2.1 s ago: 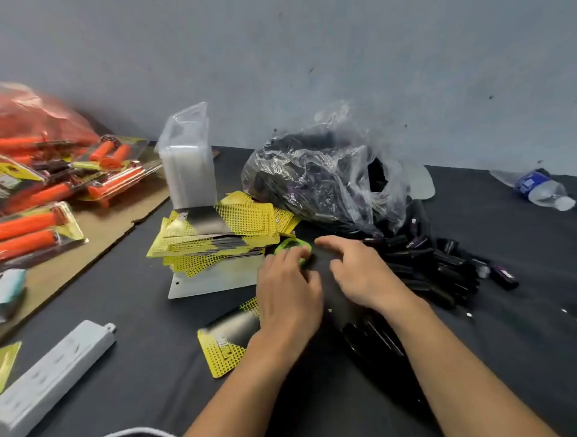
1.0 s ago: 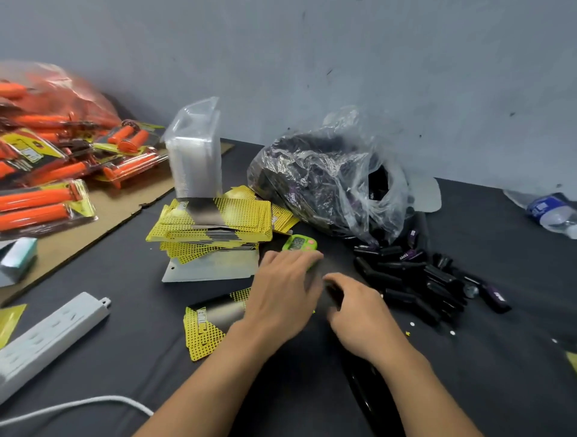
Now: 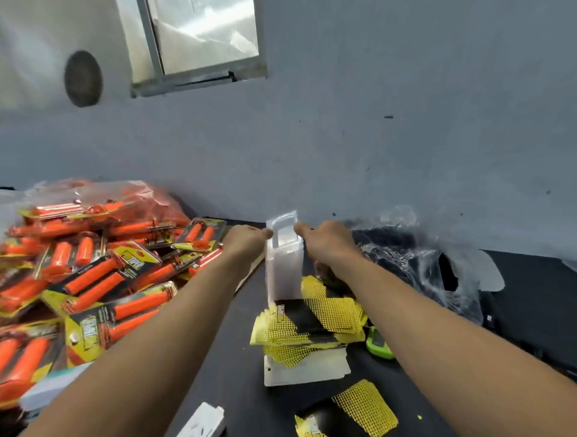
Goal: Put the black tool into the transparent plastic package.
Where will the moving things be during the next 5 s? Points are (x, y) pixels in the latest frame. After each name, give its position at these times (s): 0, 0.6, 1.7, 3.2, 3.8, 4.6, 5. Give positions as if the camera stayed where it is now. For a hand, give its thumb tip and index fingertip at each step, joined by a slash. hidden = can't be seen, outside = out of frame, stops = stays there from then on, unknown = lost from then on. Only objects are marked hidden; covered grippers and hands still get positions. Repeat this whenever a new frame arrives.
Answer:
transparent plastic blister package: (283, 225) (294, 218) (441, 434) outside outside (481, 432) outside
black angled tool with purple label: hidden hidden hidden (556, 405) (531, 432) outside (508, 429)
left hand: (273, 233)/(268, 237) (275, 220)/(276, 219) (422, 357)/(433, 354) (462, 424)/(456, 382) (463, 435)/(457, 406) (468, 428)/(468, 389) outside/(488, 402)
right hand: (295, 222)/(310, 245) (302, 223)/(312, 237) outside (548, 412)/(563, 402) (515, 426)/outside (505, 432)/(538, 423) outside/(501, 414)

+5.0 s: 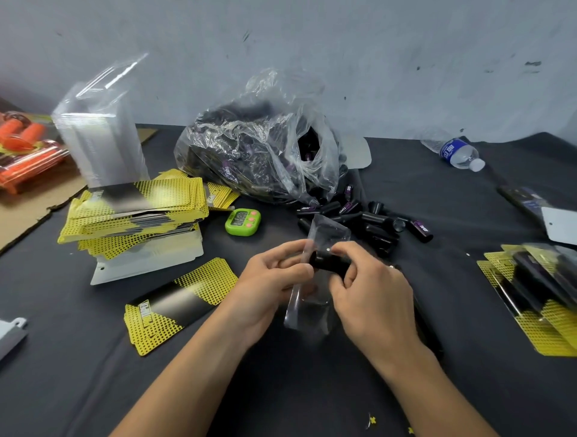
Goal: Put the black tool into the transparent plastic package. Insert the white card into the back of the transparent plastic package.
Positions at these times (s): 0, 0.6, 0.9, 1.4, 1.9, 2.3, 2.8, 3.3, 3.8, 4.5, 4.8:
transparent plastic blister package: (314, 275) (308, 263) (317, 263) (322, 270) (318, 256) (350, 241) (313, 243) (289, 282) (304, 296) stops
black angled tool with purple label: (330, 263) (339, 257) (340, 252) (331, 258) (321, 252) (338, 248) (308, 258) (289, 280) (292, 286) (296, 294) (296, 294)
left hand: (313, 276)/(318, 245) (303, 265)/(300, 234) (305, 273)/(306, 238) (314, 296)/(318, 244) (310, 277)/(313, 232) (340, 291)/(333, 220) (318, 266)/(321, 246) (264, 273)/(266, 214) (283, 279)/(303, 269) (25, 258)/(52, 227) (62, 267)/(88, 239)
right hand: (327, 273)/(325, 252) (331, 268)/(331, 243) (334, 257)/(347, 242) (326, 261)/(337, 267) (324, 267)/(311, 250) (334, 263)/(337, 250) (317, 285)/(321, 252) (313, 314)/(299, 296) (291, 290)/(286, 278) (221, 296)/(183, 295) (219, 309)/(187, 301)

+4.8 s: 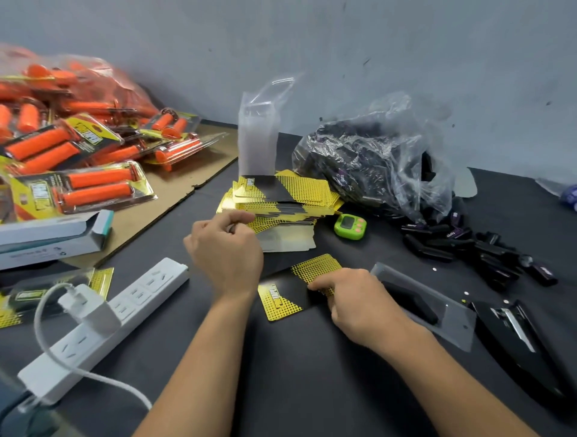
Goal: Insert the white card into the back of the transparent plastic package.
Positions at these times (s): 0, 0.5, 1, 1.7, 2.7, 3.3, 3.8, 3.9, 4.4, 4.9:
transparent plastic blister package: (424, 305) (424, 305) (424, 305) (424, 305) (415, 296) (408, 296) (413, 301) (414, 294) (421, 296) (410, 295)
black angled tool with purple label: (411, 302) hidden hidden hidden (413, 300) (402, 294) (405, 294) (407, 294) (409, 300) (396, 298)
backing card, white with yellow-black front: (281, 189) (267, 189) (287, 177) (399, 268) (489, 318) (478, 321) (470, 313) (471, 310) (475, 308) (469, 315)
left hand: (231, 233)/(253, 216) (247, 242)/(260, 225) (251, 237)/(264, 221) (365, 230)/(359, 202) (432, 334)/(444, 307) (393, 289)/(415, 279) (401, 307)/(425, 281) (399, 306)/(428, 287) (409, 319)/(420, 308) (400, 318)/(416, 311)
right hand: (335, 298)/(306, 284) (297, 200)/(280, 184) (320, 171)/(309, 168) (410, 259)/(404, 253) (485, 344)/(482, 308) (477, 340)/(461, 319) (465, 329)/(453, 306) (466, 327)/(456, 305) (468, 327)/(461, 308) (467, 339)/(454, 314)

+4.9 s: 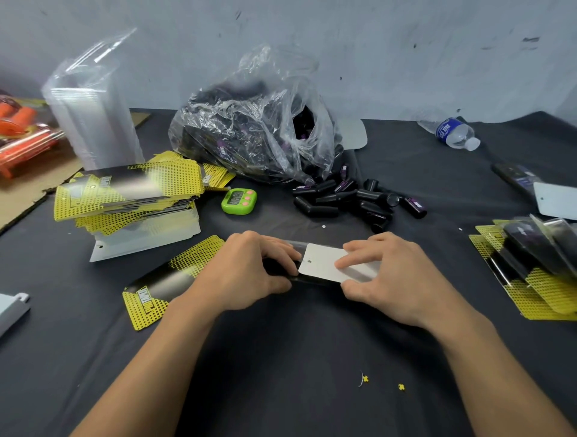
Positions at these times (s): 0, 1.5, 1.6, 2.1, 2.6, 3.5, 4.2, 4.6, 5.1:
transparent plastic blister package: (290, 259) (286, 246) (285, 246) (287, 249) (287, 249) (286, 247) (279, 260) (251, 244) (293, 239)
black angled tool with purple label: (278, 266) hidden hidden (274, 261) hidden hidden (282, 263) (283, 248) (285, 230)
backing card, white with yellow-black front: (342, 265) (340, 267) (339, 268) (344, 271) (354, 269) (345, 268) (331, 272) (319, 273) (327, 257)
left hand: (286, 285)/(297, 275) (288, 281)/(285, 278) (286, 282)/(281, 280) (286, 279)/(288, 273) (290, 281)/(296, 278) (294, 278)/(298, 274) (301, 287)/(311, 236) (307, 291)/(319, 230) (242, 221)/(232, 217)
right hand: (343, 288)/(331, 268) (335, 289)/(332, 251) (334, 291)/(332, 253) (342, 298)/(331, 263) (349, 299)/(343, 277) (342, 298)/(334, 279) (325, 297)/(316, 278) (309, 295)/(310, 255) (316, 273)/(323, 246)

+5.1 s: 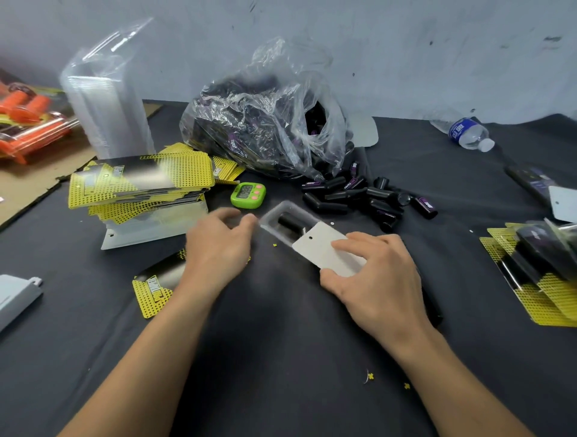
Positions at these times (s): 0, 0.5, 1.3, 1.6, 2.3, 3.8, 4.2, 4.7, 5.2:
transparent plastic blister package: (302, 234) (307, 201) (316, 234) (316, 236) (296, 258) (311, 245) (321, 243) (314, 223) (313, 220)
black angled tool with purple label: (294, 225) (316, 194) hidden hidden hidden hidden (327, 240) (309, 219) (311, 217)
backing card, white with yellow-black front: (335, 254) (325, 275) (316, 238) (316, 238) (296, 256) (311, 245) (310, 245) (314, 225) (313, 222)
left hand: (252, 214)/(241, 210) (297, 247)/(309, 208) (304, 216)/(294, 250) (306, 234)/(298, 221) (258, 199)/(264, 208) (272, 208)/(275, 198) (322, 247)/(323, 246) (304, 243)/(306, 216) (309, 224)/(314, 224)
right hand: (324, 269)/(332, 242) (323, 254)/(340, 222) (322, 257)/(317, 275) (318, 250)/(319, 285) (316, 279)/(314, 301) (329, 265)/(323, 282) (308, 297)/(316, 293) (321, 270)/(321, 259) (322, 266)/(311, 262)

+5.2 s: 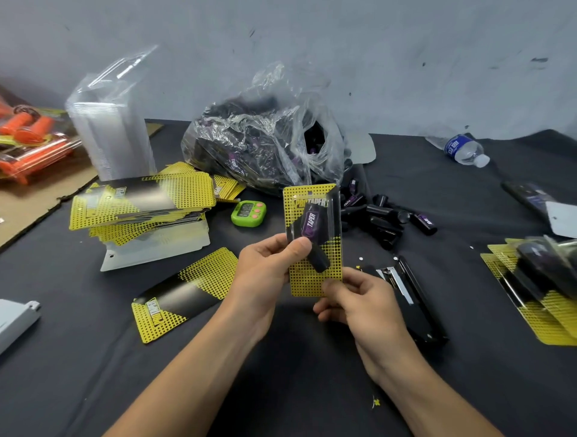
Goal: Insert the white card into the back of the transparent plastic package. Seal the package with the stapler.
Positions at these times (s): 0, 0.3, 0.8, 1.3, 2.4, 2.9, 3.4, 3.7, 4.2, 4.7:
transparent plastic blister package: (314, 240) (313, 245) (309, 249) (294, 242) (286, 212) (282, 214) (280, 210) (284, 209) (299, 215) (301, 228)
black angled tool with purple label: (312, 236) (312, 239) (306, 242) (293, 238) (278, 207) (270, 207) (273, 204) (277, 204) (295, 216) (299, 222)
backing card, white with yellow-black front: (314, 241) (313, 246) (309, 251) (294, 244) (287, 214) (283, 216) (281, 212) (284, 211) (299, 217) (301, 230)
black stapler: (412, 302) (412, 302) (412, 302) (390, 287) (319, 322) (319, 318) (326, 315) (324, 323) (322, 322) (326, 318)
left hand: (311, 244)/(315, 244) (311, 247)/(308, 235) (303, 251)/(307, 245) (295, 245)/(291, 229) (280, 219)/(278, 196) (269, 220)/(276, 199) (270, 216)/(269, 194) (270, 220)/(258, 197) (298, 231)/(291, 201) (295, 231)/(290, 215)
right hand: (323, 285)/(313, 281) (326, 288)/(315, 276) (324, 288)/(313, 292) (361, 298)/(405, 259) (303, 337)/(305, 280) (302, 337)/(308, 276) (334, 348)/(301, 275) (329, 363)/(296, 272) (316, 342)/(303, 263) (318, 317)/(300, 272)

